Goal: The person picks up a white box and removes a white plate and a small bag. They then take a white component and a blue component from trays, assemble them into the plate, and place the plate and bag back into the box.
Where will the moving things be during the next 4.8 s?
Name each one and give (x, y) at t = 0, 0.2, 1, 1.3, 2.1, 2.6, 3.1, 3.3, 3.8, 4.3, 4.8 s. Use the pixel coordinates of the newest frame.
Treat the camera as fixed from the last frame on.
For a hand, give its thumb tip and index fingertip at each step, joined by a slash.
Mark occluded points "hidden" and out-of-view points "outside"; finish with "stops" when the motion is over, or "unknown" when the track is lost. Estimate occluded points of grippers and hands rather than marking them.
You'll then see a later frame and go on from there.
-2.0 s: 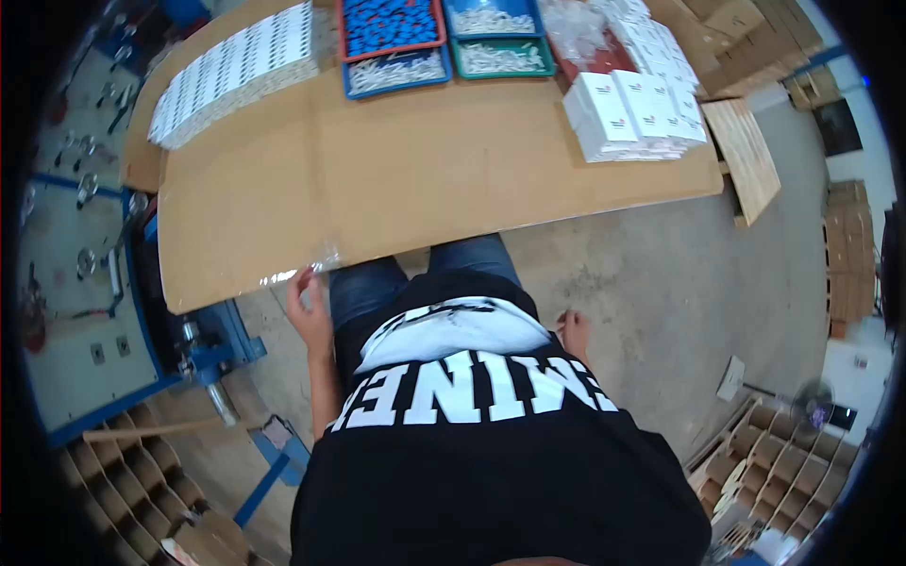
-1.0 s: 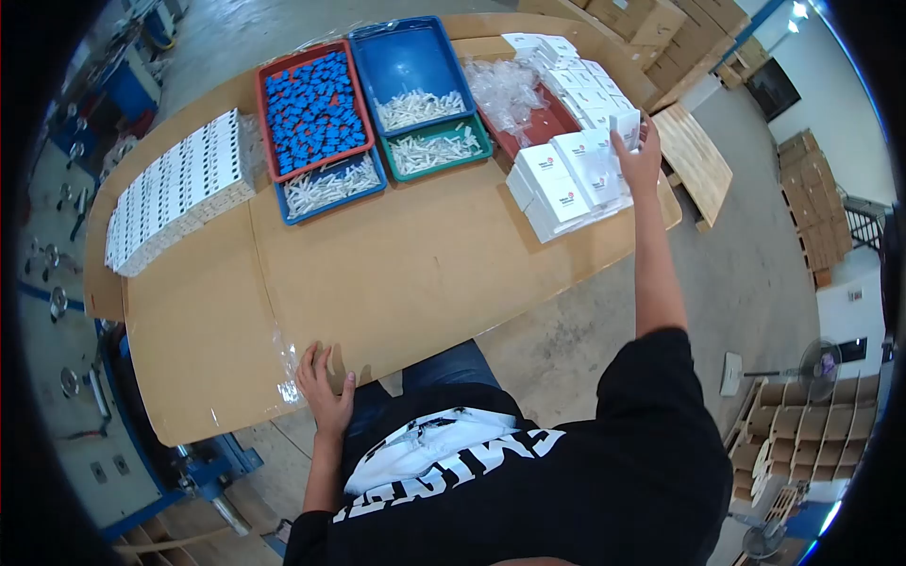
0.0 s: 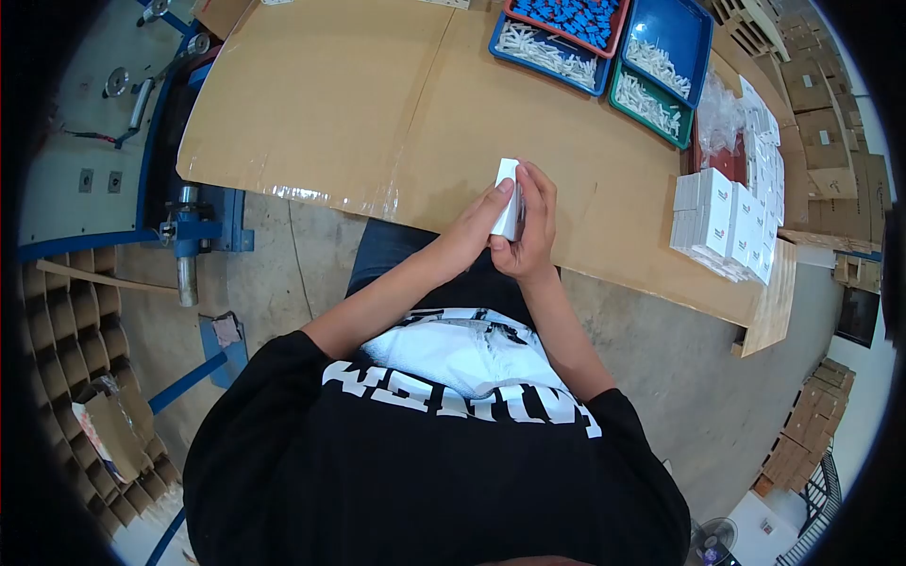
white square switch base: (504, 198) (506, 196) (499, 197) (493, 190) (488, 180) (489, 186) (489, 188) (502, 201) (483, 202) (484, 217) (487, 209)
left hand: (505, 180)/(527, 191) (504, 179)/(524, 196) (495, 179)/(516, 196) (484, 175)/(509, 182) (491, 188)/(492, 152) (488, 190)/(494, 157) (496, 218)/(488, 148) (514, 246)/(509, 155) (505, 285)/(488, 149) (492, 260)/(487, 166) (505, 262)/(485, 148)
right hand: (490, 236)/(522, 167) (498, 230)/(521, 172) (503, 225)/(515, 177) (494, 224)/(511, 169) (490, 217)/(503, 176) (498, 219)/(505, 178) (527, 180)/(505, 167) (535, 180)/(500, 181) (492, 189)/(477, 172) (501, 213)/(478, 178) (508, 206)/(498, 168)

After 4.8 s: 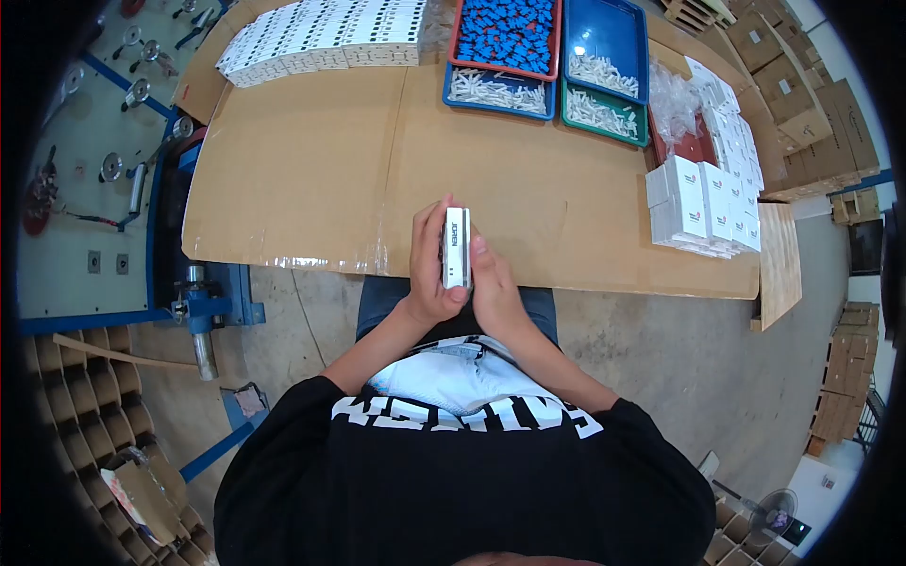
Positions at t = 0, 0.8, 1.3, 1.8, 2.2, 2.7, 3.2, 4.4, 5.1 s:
white square switch base: (453, 248) (464, 284) (474, 285) (480, 249) (454, 236) (448, 229) (452, 241) (439, 252) (435, 235)
flat white cover plate: (467, 248) (473, 282) (487, 284) (492, 246) (465, 232) (459, 227) (461, 238) hidden hidden
left hand: (469, 289)/(440, 196) (435, 249)/(485, 252) (450, 249)/(495, 253) (484, 270)/(477, 222) (438, 226)/(448, 212) (452, 231)/(459, 216) (450, 238)/(471, 241) (444, 273)/(436, 220) (431, 251)/(431, 201)
right hand: (469, 241)/(458, 210) (460, 331)/(461, 257) (486, 328)/(483, 254) (513, 230)/(490, 219) (469, 266)/(471, 228) (468, 258)/(466, 224) (474, 263)/(467, 232) (442, 253)/(438, 229) (444, 278)/(451, 217)

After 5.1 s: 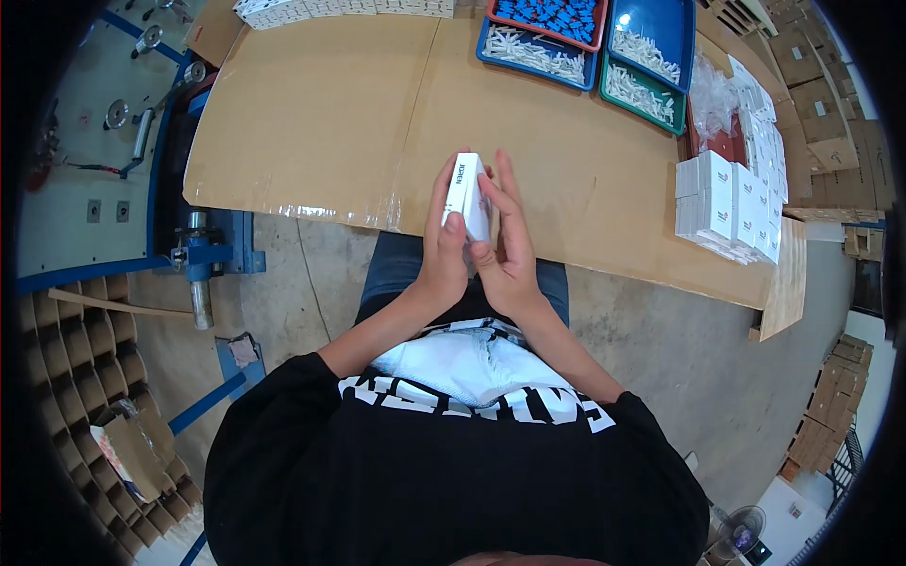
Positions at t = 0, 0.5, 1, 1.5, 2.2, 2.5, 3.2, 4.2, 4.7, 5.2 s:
white square switch base: (463, 194) (467, 214) (468, 218) (457, 192) (470, 221) (492, 192) (463, 191) (481, 201) (465, 209) (476, 191)
flat white cover plate: hidden hidden (485, 207) (471, 195) (488, 220) (506, 187) (475, 188) (494, 201) (479, 195) (492, 188)
left hand: (457, 212)/(460, 156) (480, 248)/(467, 170) (461, 239)/(469, 178) (457, 200)/(455, 150) (461, 191)/(497, 195) (495, 209)/(492, 175) (458, 186)/(483, 186) (490, 231)/(465, 157) (491, 232)/(465, 162) (478, 231)/(462, 153)
right hand: (469, 244)/(483, 176) (463, 210)/(463, 183) (480, 219)/(466, 190) (489, 218)/(504, 169) (478, 273)/(484, 189) (527, 206)/(500, 165) (475, 224)/(478, 179) (520, 181)/(498, 180) (483, 192)/(457, 191) (489, 205)/(480, 169)

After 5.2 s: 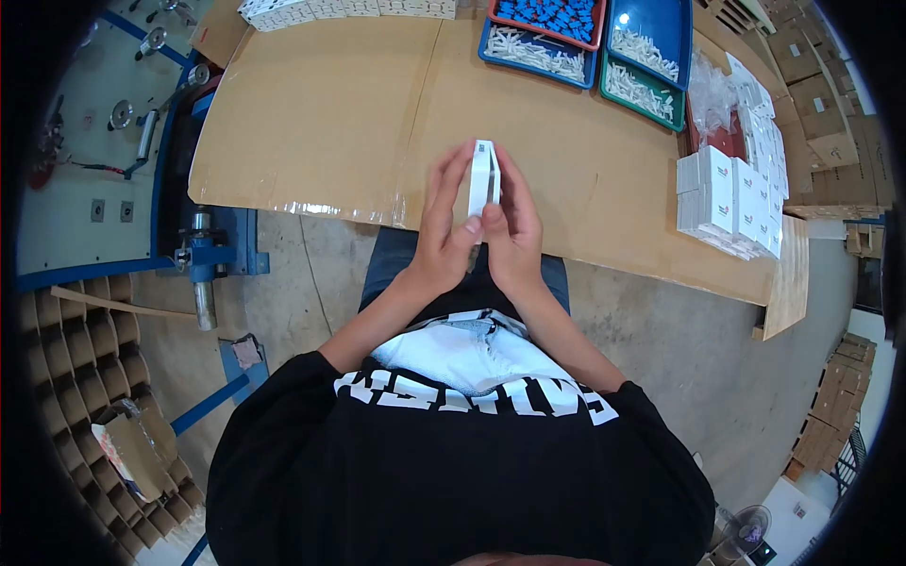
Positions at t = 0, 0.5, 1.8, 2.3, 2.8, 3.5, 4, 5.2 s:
white square switch base: (480, 181) (472, 206) (484, 159) (477, 156) (484, 152) (486, 149) (477, 157) (482, 147)
flat white cover plate: (495, 178) (485, 202) (550, 174) (552, 171) (562, 170) stops
left hand: (483, 220)/(466, 145) (490, 240)/(471, 158) (493, 177)/(471, 126) (480, 183)/(471, 129) (490, 181)/(477, 118) (496, 169)/(475, 115) (487, 171)/(465, 123) (512, 153)/(520, 165)
right hand: (493, 194)/(484, 160) (489, 188)/(477, 171) (560, 168)/(550, 167) (556, 179)/(577, 162) (574, 180)/(587, 165) (768, 99)/(768, 99) (745, 78)/(741, 97) (612, 185)/(625, 162)

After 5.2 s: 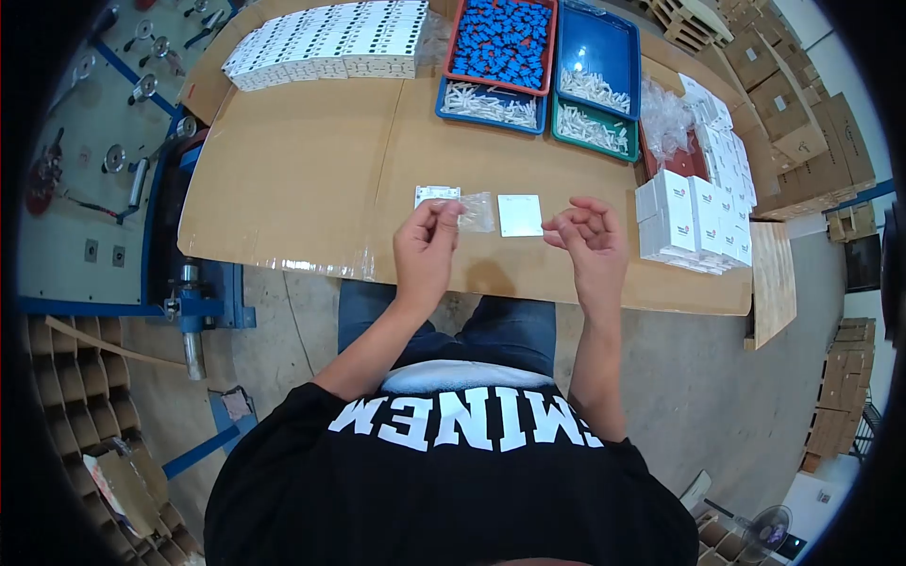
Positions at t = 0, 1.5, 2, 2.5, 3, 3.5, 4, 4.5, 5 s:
small clear plastic bag: (474, 212) (479, 236) (467, 239) (472, 243) (466, 260) (467, 258) (462, 258) (463, 260) (459, 272)
small white plastic component: hidden hidden hidden hidden hidden hidden hidden (472, 246) (455, 275)
left hand: (454, 206)/(464, 215) (473, 253)/(476, 219) (469, 258)/(474, 229) (475, 249)/(482, 242) (462, 235)/(487, 262) (460, 233)/(487, 259) (451, 229)/(480, 257) (454, 235)/(483, 262) (455, 243)/(472, 263)
right hand: (550, 223)/(562, 200) (489, 237)/(483, 241) (465, 245)/(456, 249) (518, 206)/(511, 205) (588, 88)/(583, 85) (579, 89)/(581, 86) (563, 106)/(558, 98) (477, 246)/(477, 241) (466, 266)/(461, 271)

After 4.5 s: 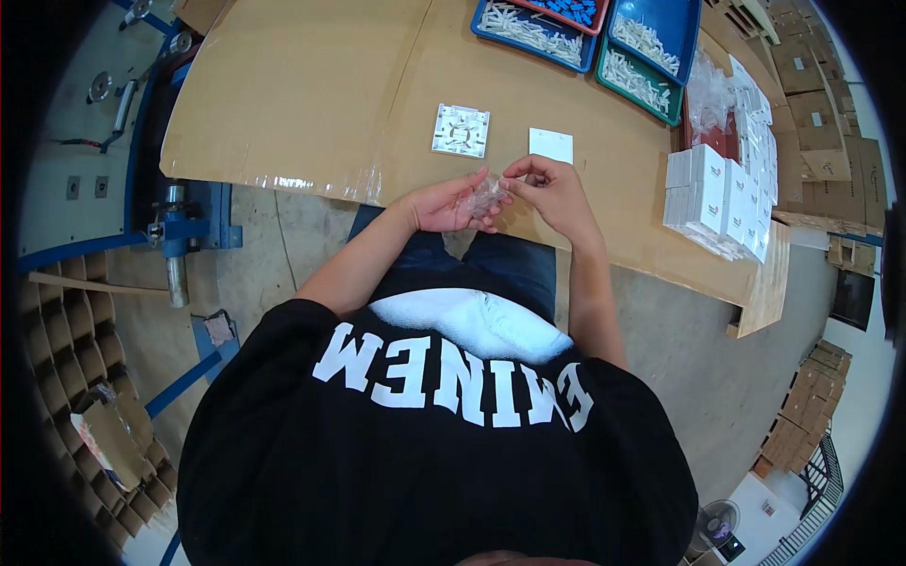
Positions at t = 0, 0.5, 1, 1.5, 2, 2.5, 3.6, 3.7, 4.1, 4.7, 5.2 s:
small white plastic component: (501, 181) (475, 210) (477, 206) (476, 211) (477, 208) (478, 207) (473, 201) stops
small white plastic component: hidden hidden hidden hidden hidden hidden (532, 134) (518, 167) (495, 191) hidden hidden
right hand: (508, 181)/(508, 175) (490, 202)/(483, 206) (505, 173)/(493, 182) (563, 48)/(552, 43) (546, 46)/(531, 44) (552, 50)/(545, 47) (530, 136)/(521, 130) (518, 167)/(512, 159) (501, 193)/(500, 186) (476, 198)/(475, 197) (493, 188)/(488, 181)

